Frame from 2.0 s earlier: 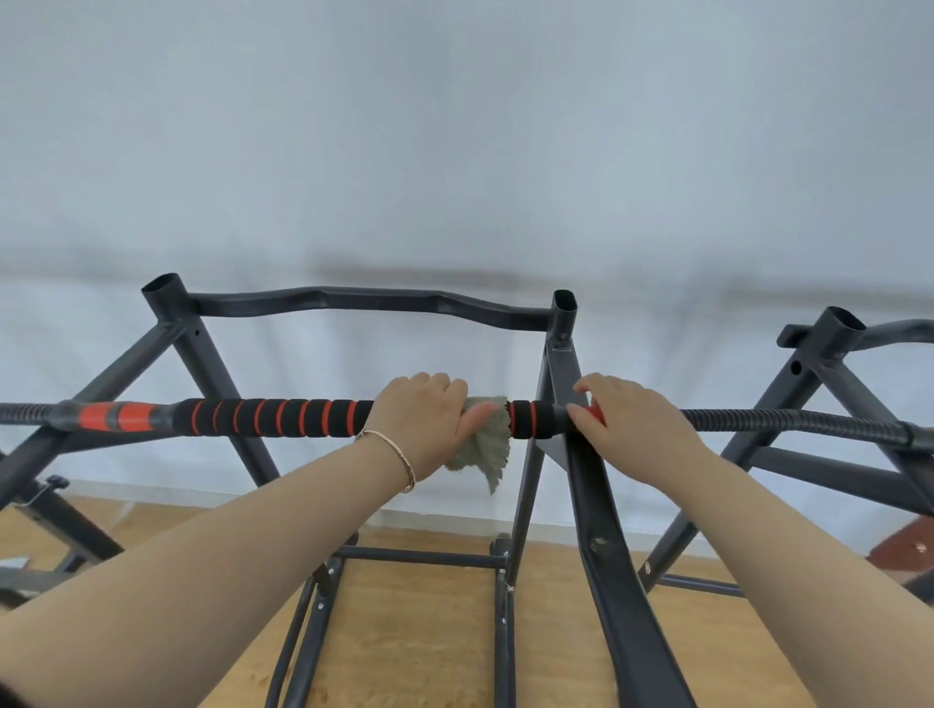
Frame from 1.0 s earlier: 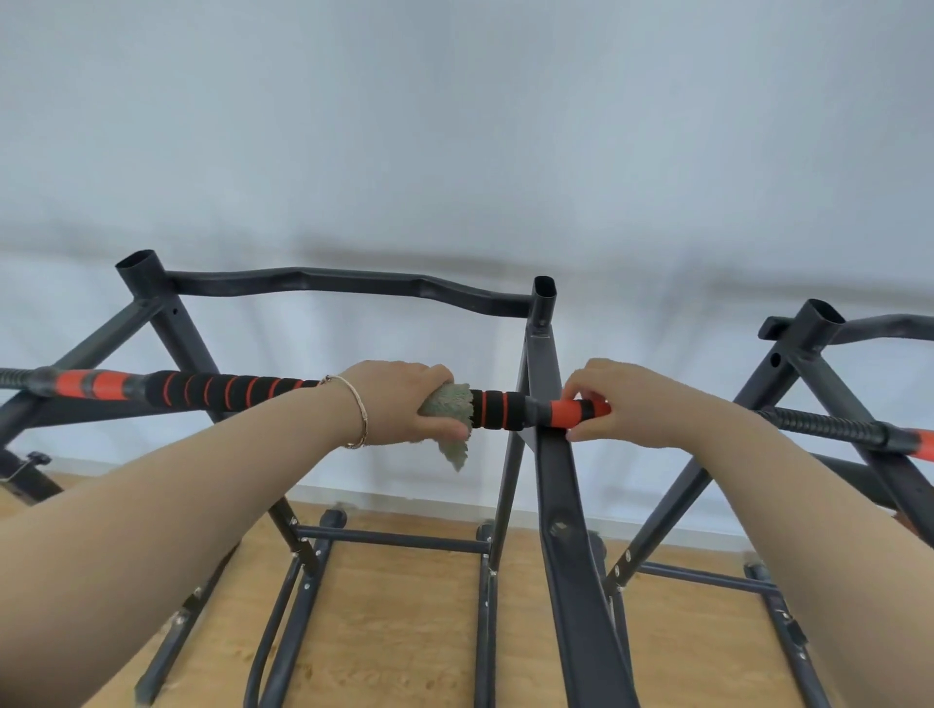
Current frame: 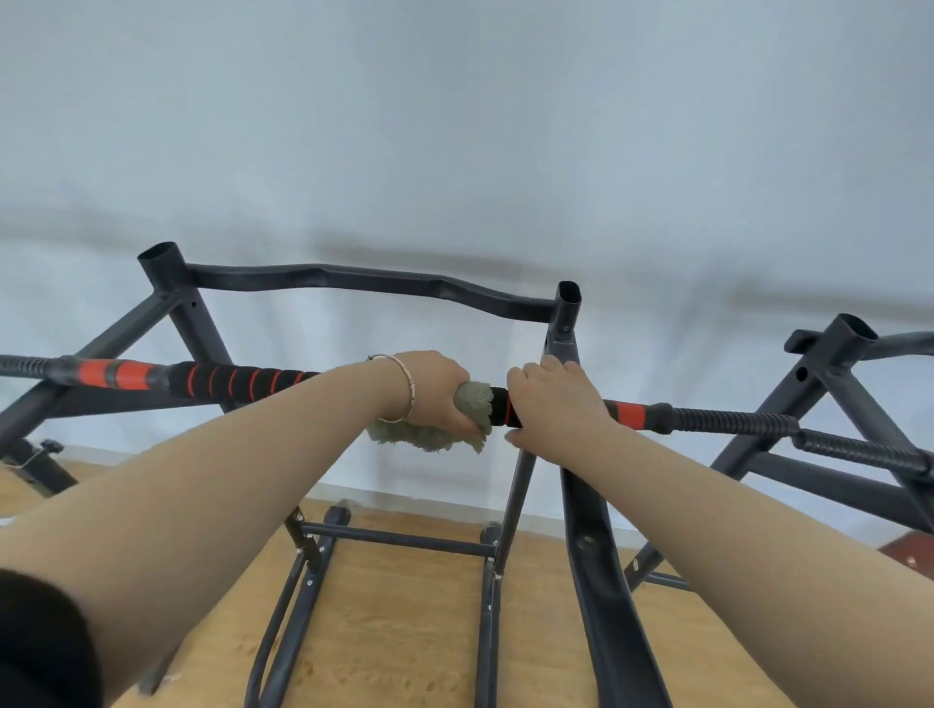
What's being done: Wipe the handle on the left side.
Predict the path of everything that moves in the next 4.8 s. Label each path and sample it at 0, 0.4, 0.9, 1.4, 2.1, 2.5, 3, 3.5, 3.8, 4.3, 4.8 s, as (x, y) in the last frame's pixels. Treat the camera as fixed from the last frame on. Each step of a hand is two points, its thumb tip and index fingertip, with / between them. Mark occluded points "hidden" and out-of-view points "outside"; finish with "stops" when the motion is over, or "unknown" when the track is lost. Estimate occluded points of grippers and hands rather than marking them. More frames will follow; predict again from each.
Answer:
gray-green cleaning cloth: (450, 419) (455, 403) (427, 398) (416, 385) (377, 395) (408, 386) (385, 419) (382, 418) (385, 426) (381, 420) (384, 418)
left hand: (488, 439)/(457, 413) (441, 396)/(448, 379) (437, 398)/(404, 379) (435, 349)/(411, 335) (383, 349)/(399, 358) (422, 385)/(398, 379) (402, 383)/(386, 384) (393, 365)/(373, 383) (370, 404)/(382, 378) (356, 397)/(387, 370) (369, 390)/(365, 381)
right hand: (505, 420)/(517, 393) (506, 433)/(520, 416) (464, 375)/(501, 401) (468, 381)/(502, 395) (478, 376)/(490, 384) (454, 361)/(480, 403) (459, 376)/(471, 374) (477, 400)/(466, 377) (443, 357)/(463, 401) (461, 384)/(459, 419) (468, 386)/(471, 391)

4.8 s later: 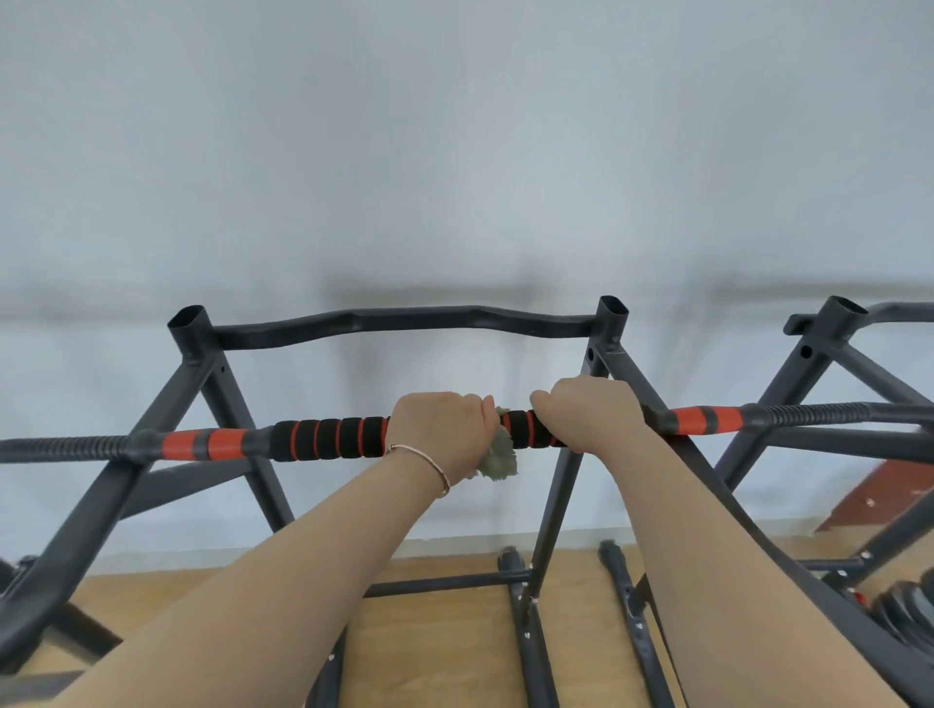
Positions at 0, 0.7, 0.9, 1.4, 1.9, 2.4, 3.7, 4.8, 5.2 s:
gray-green cleaning cloth: (495, 453) (480, 450) (490, 452) (488, 448) (462, 445) (455, 438) (443, 438) (429, 435) (424, 443)
left hand: (470, 427)/(469, 418) (459, 436)/(486, 394) (454, 438)/(481, 393) (448, 432)/(457, 423) (431, 436)/(432, 430) (427, 411)/(431, 393) (400, 420)/(411, 407) (380, 425)/(387, 420) (393, 408)/(386, 418)
right hand: (563, 407)/(563, 412) (552, 408)/(555, 409) (557, 413)/(564, 437) (511, 398)/(557, 431) (500, 382)/(550, 414) (509, 402)/(541, 436) (513, 418)/(515, 421) (479, 390)/(501, 415) (457, 405)/(473, 410)

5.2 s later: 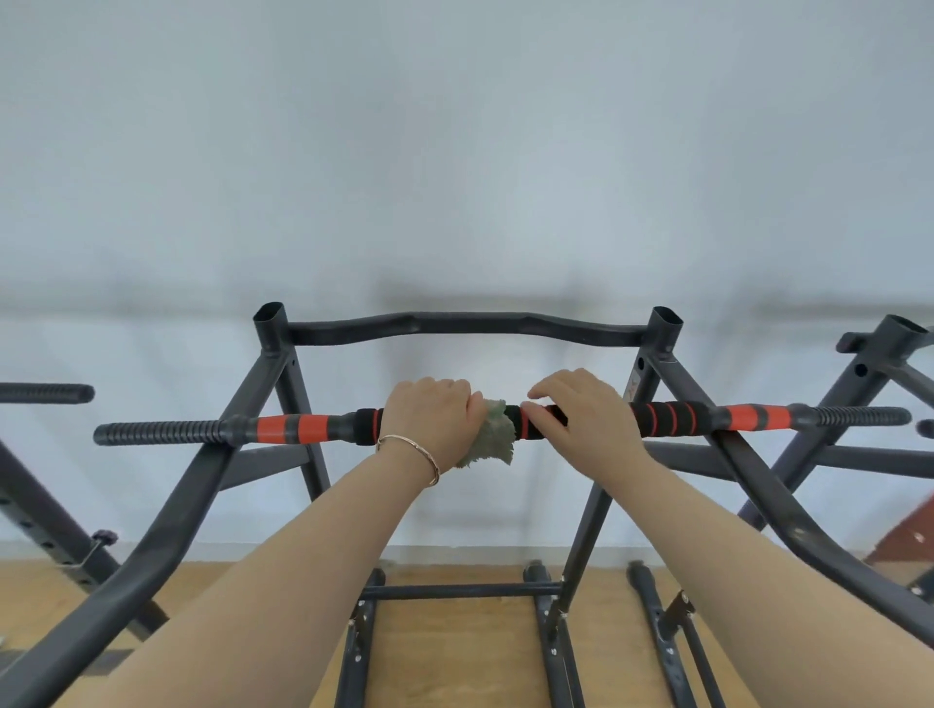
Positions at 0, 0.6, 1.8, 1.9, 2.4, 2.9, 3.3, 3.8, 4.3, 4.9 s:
gray-green cleaning cloth: (490, 436) (465, 389) (393, 441) (396, 441) (395, 450) (390, 453) (363, 456) (350, 454) (347, 449) (317, 446)
black and red padded barbell bar: (528, 422) (515, 425) (520, 427) (524, 426) (521, 432) (521, 435) (513, 434) (508, 425) stops
left hand: (462, 402)/(455, 411) (433, 349)/(410, 351) (417, 417)/(422, 416) (422, 407)/(422, 422) (424, 398)/(404, 432) (414, 405)/(403, 430) (386, 408)/(378, 436) (374, 403)/(362, 432) (361, 411)/(368, 424) (332, 412)/(333, 432)
right hand: (526, 401)/(537, 407) (519, 348)/(513, 351) (500, 399)/(532, 423) (480, 393)/(530, 427) (499, 411)/(533, 441) (479, 401)/(518, 442) (485, 403)/(524, 430) (459, 416)/(494, 431) (450, 396)/(472, 427) (405, 386)/(434, 421)

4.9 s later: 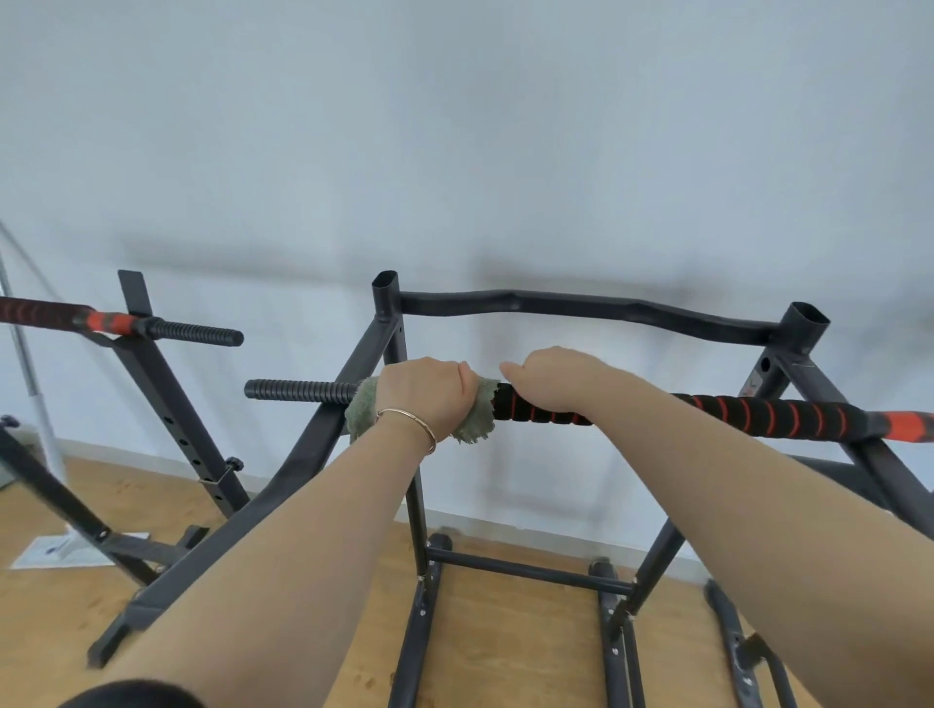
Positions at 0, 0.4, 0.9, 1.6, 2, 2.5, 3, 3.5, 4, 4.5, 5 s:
gray-green cleaning cloth: (426, 407) (420, 404) (433, 402) (411, 407) (385, 396) (370, 396) (284, 397) (268, 343) (384, 346) (435, 415) (420, 419)
black and red padded barbell bar: (619, 409) (630, 414) (628, 409) (606, 401) (595, 399) (575, 398) (543, 396) (483, 400) (597, 431) (597, 431) (587, 419)
left hand: (442, 377)/(442, 396) (421, 386)/(434, 388) (427, 382)/(429, 382) (429, 376)/(402, 384) (392, 377)/(383, 381) (372, 368)/(349, 377) (256, 385)/(261, 368) (248, 301)/(249, 320) (336, 336)/(317, 329) (377, 373)/(392, 348) (370, 392)/(370, 390)
right hand: (512, 360)/(537, 398) (518, 396)/(538, 407) (516, 382)/(519, 376) (478, 385)/(475, 375) (481, 392)/(477, 377) (440, 387)/(425, 366) (446, 386)/(425, 361) (311, 359)/(334, 348) (442, 330)/(426, 325) (505, 343)/(509, 335) (393, 421)/(437, 396)

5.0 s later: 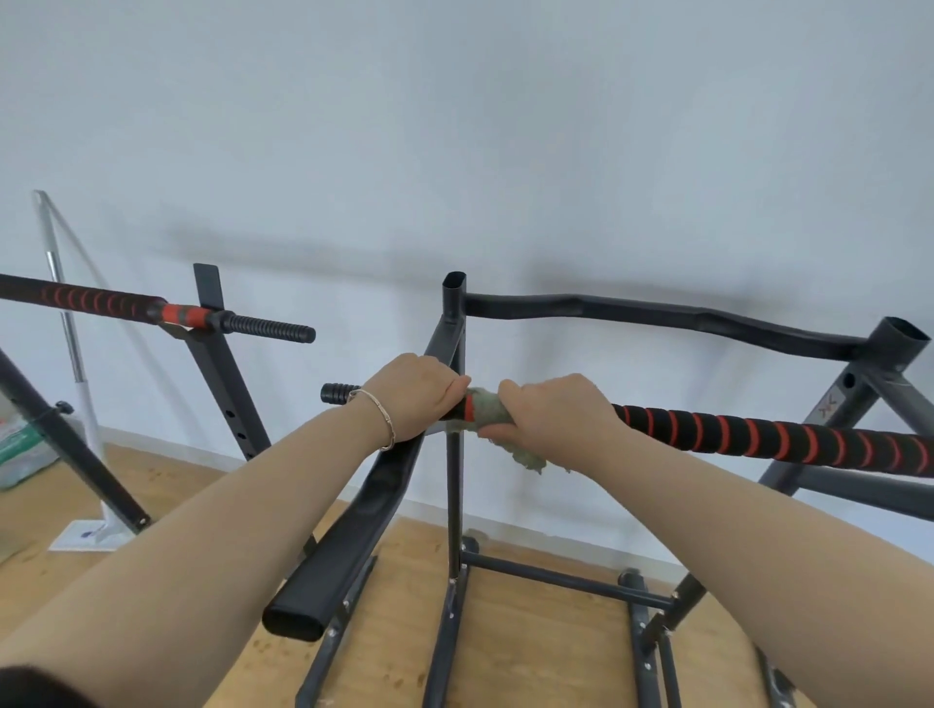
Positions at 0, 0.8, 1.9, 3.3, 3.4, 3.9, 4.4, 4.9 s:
gray-green cleaning cloth: (505, 425) (633, 378) (651, 387) (640, 430) (642, 431) (628, 416) (656, 431) (675, 432)
black and red padded barbell bar: (730, 435) (777, 429) (787, 410) (760, 423) (761, 425) (778, 432) (779, 443) (787, 444)
left hand: (448, 395)/(447, 392) (471, 383)/(468, 388) (513, 384)/(525, 375) (559, 389)/(557, 398) (563, 388)/(551, 408) (547, 407)/(563, 380) (575, 394)/(560, 412) (588, 407)/(601, 393)
right hand: (479, 426)/(519, 401) (620, 351)/(630, 385) (656, 353)/(648, 366) (625, 397)/(626, 400) (631, 382)/(648, 411) (636, 409)/(652, 406) (636, 383)/(661, 411) (672, 426)/(685, 416)

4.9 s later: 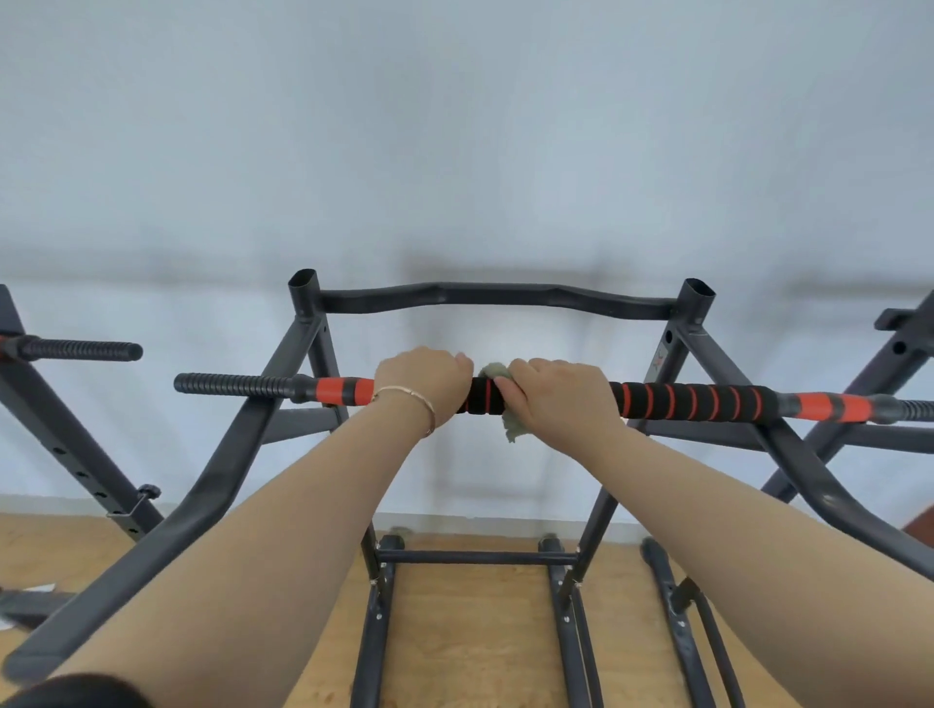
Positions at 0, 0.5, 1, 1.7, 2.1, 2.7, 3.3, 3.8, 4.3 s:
gray-green cleaning cloth: (508, 401) (524, 401) (543, 411) (498, 392) (511, 409) (541, 391) (566, 417) (599, 420) (617, 424)
left hand: (430, 389)/(443, 375) (444, 399)/(438, 393) (459, 383)/(473, 374) (412, 376)/(428, 365) (425, 385)/(422, 374) (463, 361)/(473, 351) (472, 391)/(476, 386) (493, 376)/(505, 368) (506, 402)/(512, 402)
right hand: (506, 397)/(514, 386) (511, 357)/(529, 388) (544, 399)/(560, 396) (483, 383)/(464, 363) (494, 372)/(499, 398) (545, 386)/(526, 376) (552, 364)/(571, 391) (611, 387)/(614, 397) (597, 371)/(612, 397)

